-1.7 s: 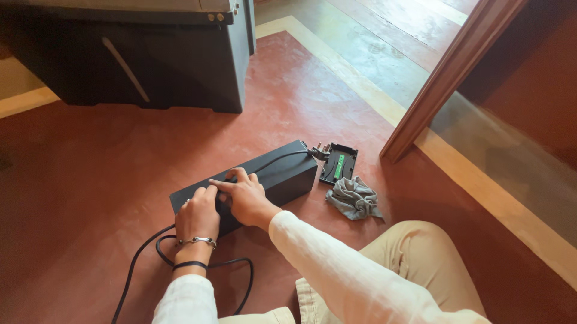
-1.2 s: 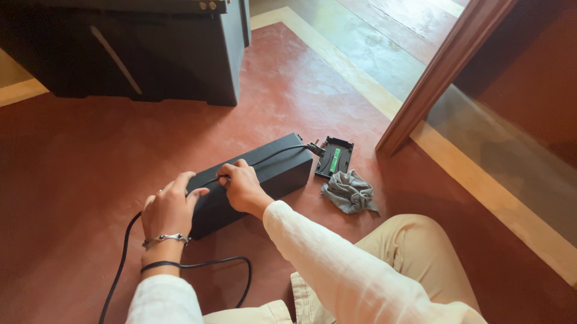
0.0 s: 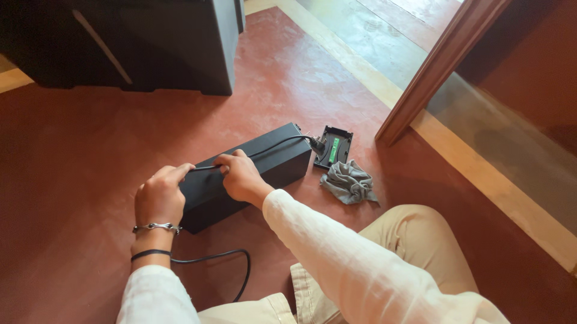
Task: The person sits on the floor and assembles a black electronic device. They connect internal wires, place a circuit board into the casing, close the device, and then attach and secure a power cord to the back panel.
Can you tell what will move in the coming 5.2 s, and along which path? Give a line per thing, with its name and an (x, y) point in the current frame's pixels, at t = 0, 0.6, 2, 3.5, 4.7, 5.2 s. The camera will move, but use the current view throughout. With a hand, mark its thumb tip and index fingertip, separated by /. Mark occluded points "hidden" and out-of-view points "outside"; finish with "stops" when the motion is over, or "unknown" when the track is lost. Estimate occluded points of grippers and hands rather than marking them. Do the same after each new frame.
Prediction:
black power cord: (204, 167) (201, 166) (191, 173) (186, 177) (182, 179) (199, 173)
left hand: (174, 178)/(192, 167) (189, 167)/(189, 166) (176, 181)/(190, 183) (197, 172)/(187, 181) (167, 174)/(173, 191) (197, 172)/(202, 181)
right hand: (225, 168)/(214, 164) (211, 166)/(212, 168) (205, 167)/(212, 165) (204, 173)/(214, 172) (208, 170)/(213, 166) (204, 168)/(207, 166)

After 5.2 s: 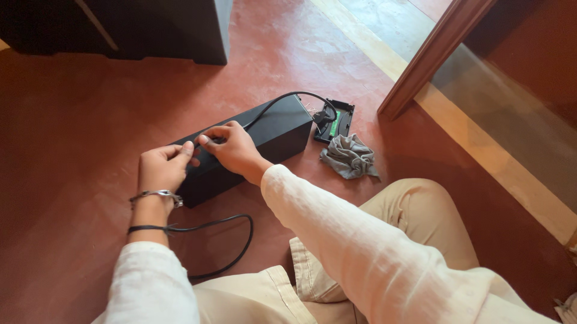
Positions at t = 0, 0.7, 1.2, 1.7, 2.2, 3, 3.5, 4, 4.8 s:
black power cord: (194, 144) (198, 148) (188, 153) (190, 149) (193, 147) (202, 147) (202, 146) (199, 133) (191, 104)
left hand: (191, 143)/(197, 153) (195, 149)/(186, 158) (178, 156)/(174, 162) (180, 150)/(171, 147) (186, 148)/(189, 143) (200, 147)/(199, 151) (200, 145)/(205, 158) (182, 140)/(191, 151) (181, 134)/(196, 143)
right hand: (198, 139)/(202, 138) (202, 146)/(205, 141) (200, 143)/(204, 143) (209, 139)/(201, 136) (211, 136)/(205, 138) (208, 146)/(200, 141) (206, 144)/(207, 144) (226, 132)/(226, 117) (222, 119)/(212, 86)

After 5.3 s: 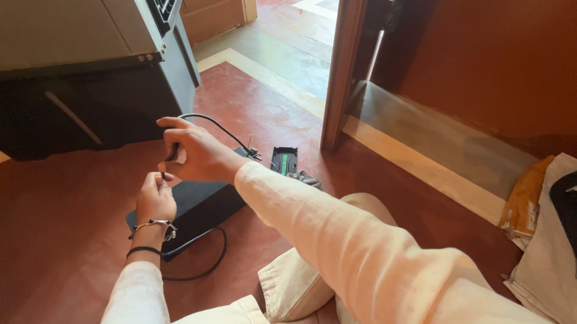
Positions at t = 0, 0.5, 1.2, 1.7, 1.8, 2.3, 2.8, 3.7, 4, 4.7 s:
black power cord: (171, 155) (175, 151) (162, 112) (205, 148) (195, 170) (197, 163) (195, 151) (193, 169) (192, 167) (217, 153)
left hand: (164, 182)/(169, 183) (179, 178)/(180, 177) (192, 175)/(195, 168) (187, 173)/(187, 171) (186, 175)/(189, 173) (190, 168)/(193, 169) (185, 161)/(187, 162) (185, 177)/(191, 179) (178, 181)/(186, 179) (181, 184)/(177, 186)
right hand: (164, 169)/(174, 156) (169, 162)/(179, 151) (181, 152)/(170, 151) (199, 175)/(194, 169) (209, 168)/(198, 164) (204, 160)/(201, 160) (215, 148)/(196, 144) (201, 163)/(197, 164) (202, 160)/(197, 160) (187, 178)/(189, 178)

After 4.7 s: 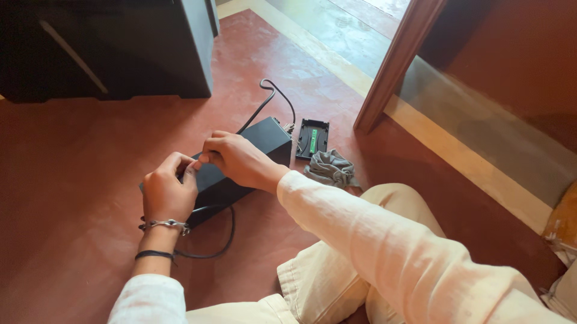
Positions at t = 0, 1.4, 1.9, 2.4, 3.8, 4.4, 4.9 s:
black power cord: (242, 129) (212, 135) (225, 129) (233, 129) (254, 132) (260, 124) (264, 128)
left hand: (197, 163)/(193, 164) (183, 180)/(194, 191) (174, 180)/(193, 184) (180, 173)/(197, 177) (180, 188)/(191, 178) (177, 188)/(189, 174) (168, 184)/(180, 171)
right hand: (205, 157)/(208, 157) (189, 175)/(194, 173) (200, 148)/(197, 151) (185, 162)/(195, 164) (182, 179)/(194, 168) (187, 168)/(190, 166) (191, 148)/(198, 148)

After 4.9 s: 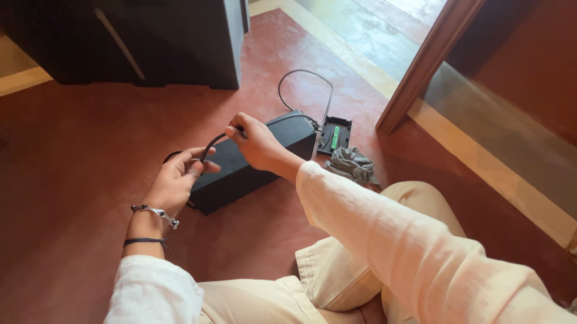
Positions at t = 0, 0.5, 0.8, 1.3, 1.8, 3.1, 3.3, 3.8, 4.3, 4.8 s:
black power cord: (296, 115) (291, 121) (288, 122) (282, 130) (277, 125) (276, 132) (276, 127) (273, 127) (272, 127) (278, 125)
left hand: (204, 160)/(215, 150) (185, 158)/(200, 144) (182, 152)/(172, 153) (161, 150)/(155, 150) (151, 158)/(155, 158) (166, 145)/(174, 161) (152, 141)/(163, 159) (151, 139)/(177, 162) (164, 152)/(167, 166) (145, 171)/(124, 167)
right hand: (226, 129)/(232, 130) (212, 135)/(225, 144) (212, 130)/(222, 140) (212, 133)/(215, 147) (197, 148)/(201, 159) (188, 158)/(196, 157) (190, 150)/(193, 153) (207, 151)/(203, 147) (211, 129)/(209, 128) (222, 124)/(215, 122)

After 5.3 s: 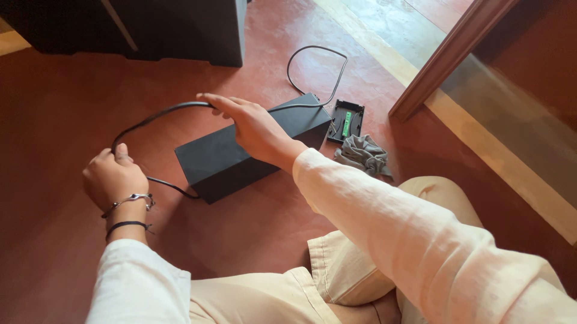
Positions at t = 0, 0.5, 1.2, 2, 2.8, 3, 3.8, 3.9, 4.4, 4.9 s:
black power cord: (290, 105) (284, 105) (293, 123) (315, 120) (315, 117) (317, 117) (308, 117) (307, 111) (308, 95) (305, 108)
left hand: (121, 146)/(125, 164) (157, 143)/(151, 155) (171, 166)/(183, 166) (182, 162)/(171, 182) (175, 160)/(175, 177) (182, 152)/(172, 174) (187, 148)/(183, 164) (183, 145)/(184, 164) (194, 132)/(198, 140) (171, 121)/(177, 125)
right hand: (244, 128)/(202, 92) (200, 146)/(151, 128) (192, 143)/(191, 135) (220, 154)/(207, 145) (222, 157)/(211, 149) (213, 155)/(211, 150) (207, 148)/(207, 141) (201, 144)/(203, 137) (207, 129)/(212, 127) (189, 109)/(209, 123)

